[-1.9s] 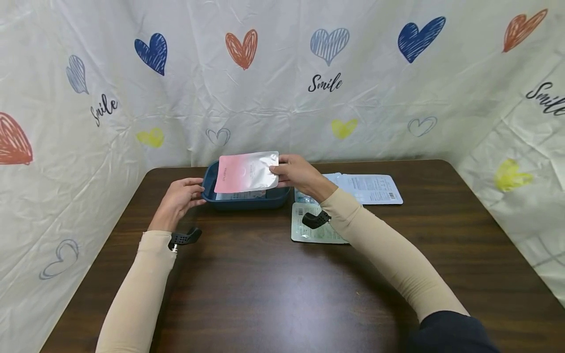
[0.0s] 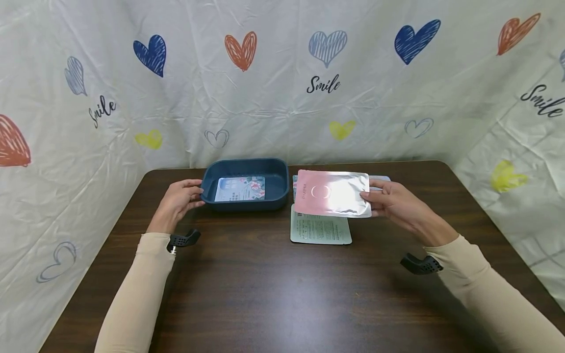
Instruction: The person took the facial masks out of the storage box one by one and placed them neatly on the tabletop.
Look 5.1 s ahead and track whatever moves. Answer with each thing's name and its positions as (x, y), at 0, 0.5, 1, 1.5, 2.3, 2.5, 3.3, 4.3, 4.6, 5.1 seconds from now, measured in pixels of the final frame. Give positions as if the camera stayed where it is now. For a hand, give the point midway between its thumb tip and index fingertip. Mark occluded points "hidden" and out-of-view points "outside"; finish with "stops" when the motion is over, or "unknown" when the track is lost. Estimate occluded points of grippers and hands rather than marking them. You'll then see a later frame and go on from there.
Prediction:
pink and silver facial mask packet: (332, 194) (351, 205) (374, 214) (386, 224) (380, 225) stops
right hand: (365, 191) (386, 204) (411, 211) (423, 219) (418, 215) (417, 200) (333, 182) (288, 166) (281, 164) (269, 160)

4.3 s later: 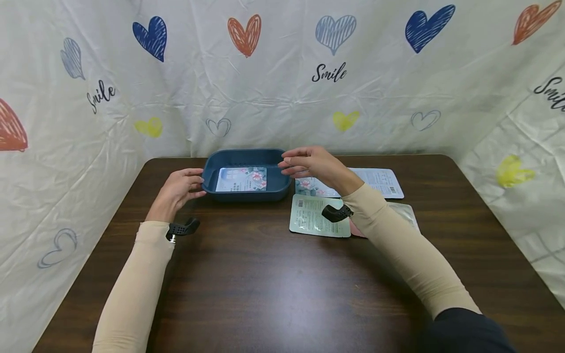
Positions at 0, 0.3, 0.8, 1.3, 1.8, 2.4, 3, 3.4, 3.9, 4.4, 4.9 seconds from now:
blue floral facial mask packet: (242, 179) (242, 179) (242, 179) (242, 179) (242, 179) (237, 175) (237, 175) (241, 172) (249, 168) (263, 168) (282, 170)
right hand: (292, 158) (284, 155) (271, 151) (263, 157) (257, 163) (263, 160) (258, 171) (262, 165) (272, 160) (292, 157) (311, 161)

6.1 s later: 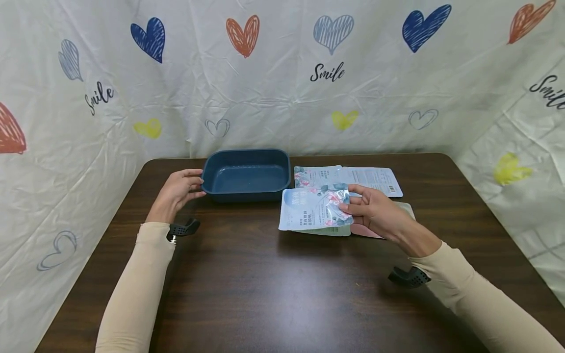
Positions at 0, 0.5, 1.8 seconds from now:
blue floral facial mask packet: (315, 208) (322, 231) (323, 263)
right hand: (348, 196) (352, 221) (356, 256)

